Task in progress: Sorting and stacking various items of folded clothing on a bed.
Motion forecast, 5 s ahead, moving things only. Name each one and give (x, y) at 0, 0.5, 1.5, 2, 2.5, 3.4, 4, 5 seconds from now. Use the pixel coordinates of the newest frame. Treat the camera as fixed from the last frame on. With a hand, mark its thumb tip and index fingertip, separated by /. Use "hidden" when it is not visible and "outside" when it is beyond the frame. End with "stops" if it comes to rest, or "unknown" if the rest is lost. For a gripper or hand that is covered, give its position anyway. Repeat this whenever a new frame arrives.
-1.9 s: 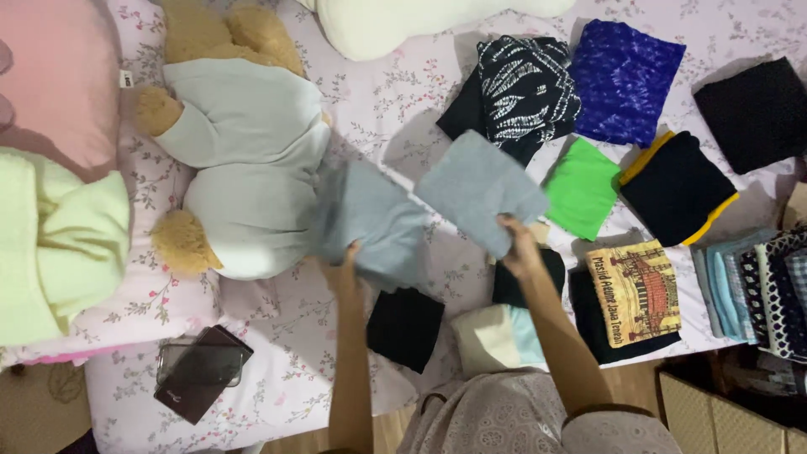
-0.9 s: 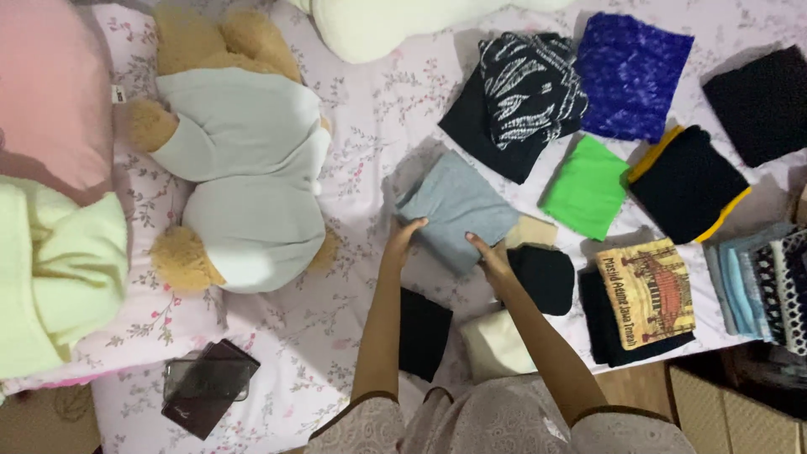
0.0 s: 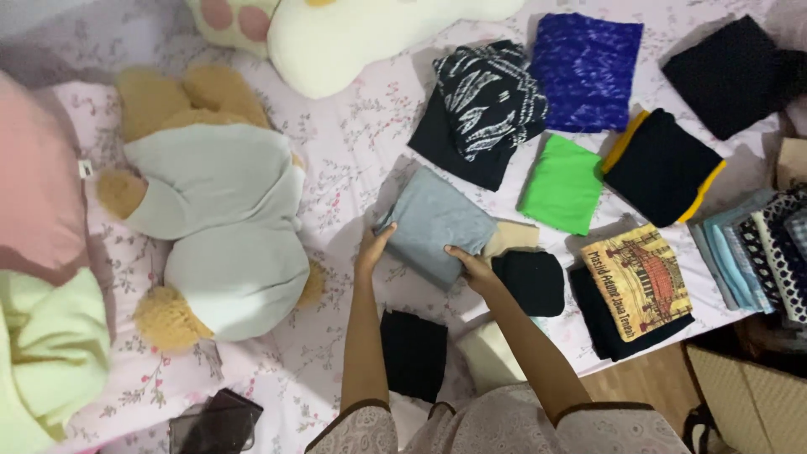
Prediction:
folded gray garment: (436, 223) (498, 232) outside outside outside outside outside outside
left hand: (395, 222)/(381, 224) (448, 253)/(436, 222) (800, 205)/(777, 178) outside/(783, 181) (667, 232)/(642, 225) (521, 298)/(509, 289) (720, 270)/(710, 248) outside
right hand: (449, 247)/(467, 240) (528, 259)/(521, 242) outside outside outside outside outside outside

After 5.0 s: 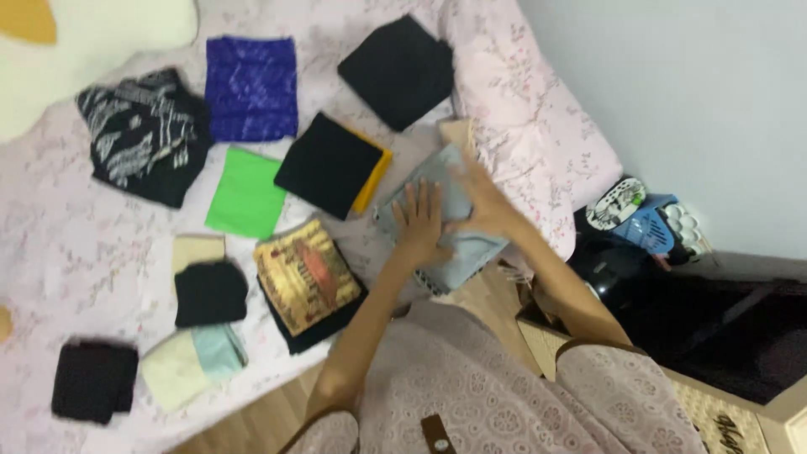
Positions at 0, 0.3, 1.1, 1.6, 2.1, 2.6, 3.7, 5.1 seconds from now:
folded gray garment: (444, 217) (460, 221) (474, 219) (474, 218) (484, 214) stops
beige socks with black soles: (455, 134) (455, 134) (460, 141) (462, 143) (482, 75) (307, 245) (317, 282) (328, 288)
left hand: (453, 262)/(431, 189) (419, 239)/(375, 199) (476, 260)/(458, 217) (467, 251)/(453, 208) (452, 251)/(430, 204) (299, 296)/(285, 264) (298, 331)/(305, 312) (299, 347)/(290, 326)
right hand: (448, 231)/(453, 166) (489, 168)/(494, 153) (473, 156)/(471, 159) (467, 159)/(467, 158) (492, 89)/(488, 72) (326, 228)/(319, 220) (335, 272)/(339, 255) (356, 229)/(369, 211)

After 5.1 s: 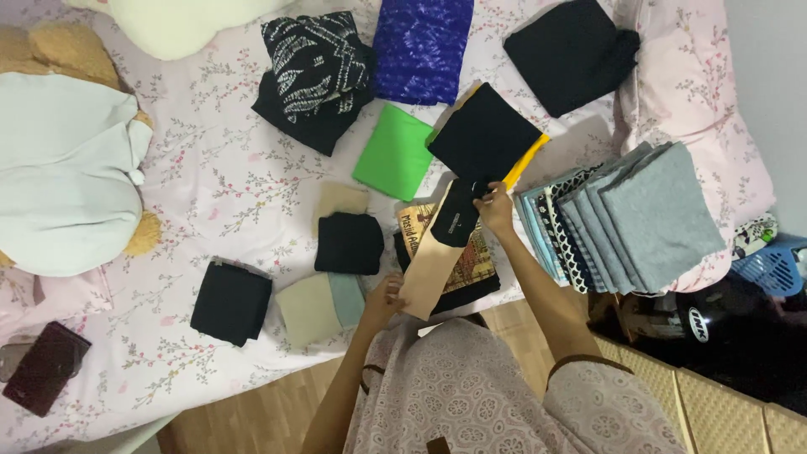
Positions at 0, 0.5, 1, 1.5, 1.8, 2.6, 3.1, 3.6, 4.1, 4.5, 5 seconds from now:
beige socks with black soles: (440, 250) (441, 245) (442, 248) (435, 250) (433, 247) (450, 237) (456, 238) (474, 241) (475, 245) (471, 246) (467, 245)
left hand: (408, 298)/(401, 277) (405, 295)/(400, 287) (402, 297)/(400, 290) (380, 241)/(374, 222) (379, 240)/(373, 221) (482, 305)/(484, 282) (463, 276)/(458, 279) (497, 275)/(497, 252) (444, 255)/(443, 247) (445, 246)/(445, 254) (449, 239)/(443, 246)
right hand: (476, 198)/(493, 184) (484, 188)/(496, 181) (480, 196)/(488, 198) (492, 264)/(507, 243) (478, 249)/(501, 233) (491, 287)/(494, 276) (497, 280)/(492, 271) (507, 281)/(507, 278) (461, 223)/(459, 215) (463, 228)/(462, 206) (461, 258)/(451, 228)

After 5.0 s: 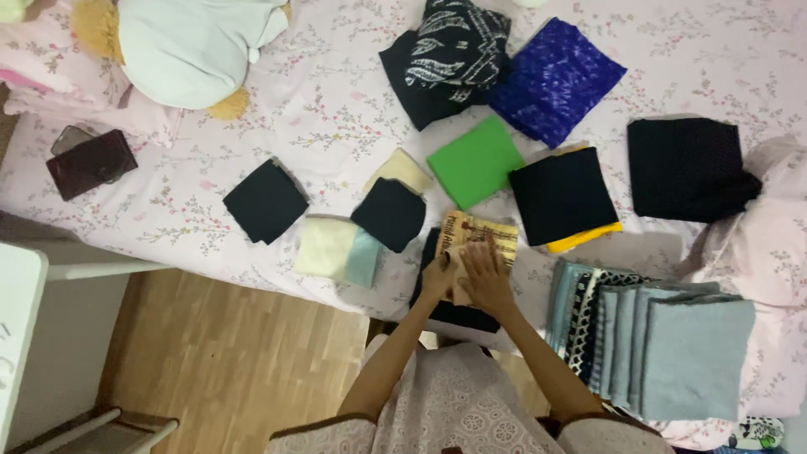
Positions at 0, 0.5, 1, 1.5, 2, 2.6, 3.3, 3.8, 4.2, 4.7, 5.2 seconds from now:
beige socks with black soles: (469, 271) (434, 249) (309, 149) (316, 157) (294, 155) stops
folded black garment: (562, 195) (562, 195) (562, 195) (566, 211) (563, 185) (583, 216) (486, 233) (438, 277) stops
folded mosque-print shirt: (479, 245) (479, 245) (479, 245) (479, 245) (470, 264) (459, 268) (354, 165) (315, 138) (312, 100) (326, 93) (326, 93)
folded green cloth: (475, 161) (475, 161) (475, 161) (475, 161) (475, 161) (475, 161) (475, 161) (475, 161) (455, 162) (459, 147) (398, 92)
left hand: (457, 259)/(448, 262) (435, 250)/(427, 242) (330, 183)/(322, 154) (348, 183)/(346, 162) (438, 271)/(432, 265) (444, 275)/(447, 258) (340, 188)/(336, 176) (301, 155)/(300, 141) (300, 117)/(306, 112) (294, 174)/(292, 170) (280, 264)/(275, 269)
right hand: (458, 280)/(464, 249) (432, 266)/(444, 238) (469, 235)/(490, 222) (574, 246)/(574, 250) (575, 208)/(572, 213) (598, 239)/(610, 230) (518, 257)/(521, 260) (522, 245)/(517, 248) (475, 203)/(473, 205) (478, 186)/(484, 184) (443, 146)/(448, 134)

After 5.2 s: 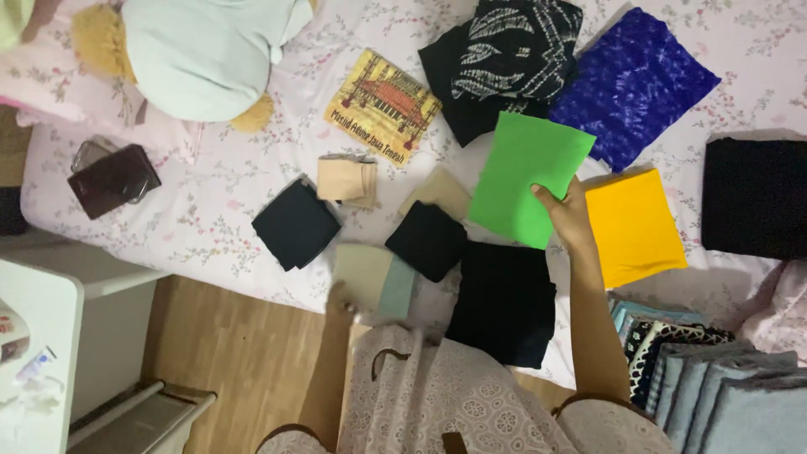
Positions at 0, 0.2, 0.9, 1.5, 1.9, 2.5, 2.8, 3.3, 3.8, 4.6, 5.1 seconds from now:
folded green cloth: (527, 178) (500, 219) (755, 302) (662, 233) outside outside outside outside outside (586, 156) (584, 150)
folded cream and light blue cloth: (373, 280) (375, 276) (438, 261) (522, 258) (630, 236) (638, 240) (650, 244) (660, 248) (650, 249) (536, 206) (536, 220)
folded yellow cloth: (632, 228) (632, 228) (632, 228) (632, 228) (632, 228) (632, 228) (632, 228) (632, 228) (643, 256) (495, 178) (481, 197)
black and white patterned garment: (518, 50) (518, 50) (518, 50) (518, 50) (518, 50) (518, 50) (518, 50) (518, 50) (518, 50) (518, 50) (508, 64)
left hand: (339, 285)/(332, 286) (358, 283)/(360, 282) (415, 263)/(409, 243) (492, 243)/(486, 228) (600, 216)/(594, 212) (629, 235)/(597, 204) (624, 220)/(606, 199) (648, 260)/(678, 238) (654, 224)/(628, 178) (496, 195)/(469, 163) (441, 97)/(417, 90)
right hand: (535, 186)/(540, 169) (522, 210)/(524, 193) (688, 260)/(709, 233) (630, 225)/(640, 208) (721, 285)/(710, 266) (670, 271)/(673, 274) (671, 277)/(682, 279) (648, 253)/(678, 241) (649, 267)/(648, 280) (556, 216)/(575, 214) (543, 108)/(551, 101)

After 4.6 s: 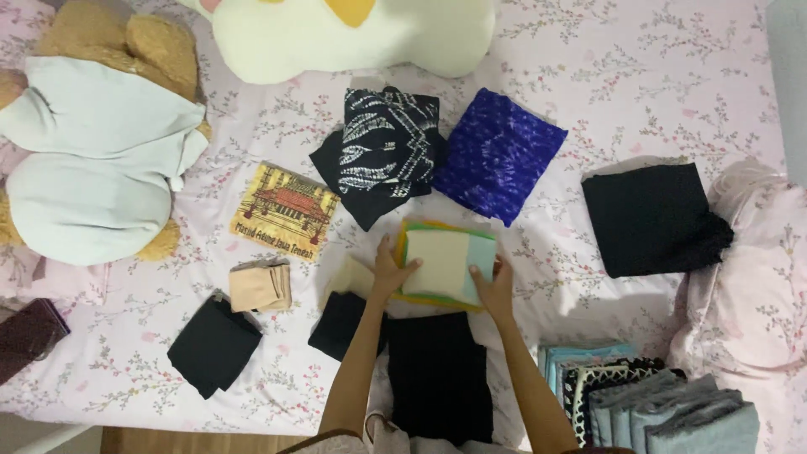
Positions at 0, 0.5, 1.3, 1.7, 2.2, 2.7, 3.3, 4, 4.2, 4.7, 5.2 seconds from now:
folded green cloth: (441, 230) (460, 238) stops
folded yellow cloth: (402, 250) (395, 270) stops
black and white patterned garment: (390, 141) (384, 153) (400, 179) (505, 137) (518, 149) (560, 226) (568, 244) stops
folded black garment with ruffled edge: (653, 219) (653, 219) (653, 219) (653, 219) (653, 219) (653, 219) (645, 234) (572, 136) (498, 158) (484, 164) (487, 175)
left hand: (419, 259)/(388, 235) (345, 185)/(325, 183) (362, 220)/(349, 195) (424, 190)/(416, 150) (359, 214)/(344, 208) (352, 225)/(321, 218) (425, 225)/(413, 206) (445, 199)/(444, 190) (409, 188)/(424, 191) (440, 192)/(411, 178) (432, 163)/(413, 172)
right hand: (474, 267)/(493, 259) (434, 176)/(443, 167) (425, 183)/(423, 196) (514, 178)/(527, 166) (528, 174)/(536, 174) (564, 259)/(566, 255) (682, 259)/(662, 256) (613, 163)/(594, 156) (526, 179)/(516, 179) (509, 176)/(529, 163) (529, 163)/(546, 176)

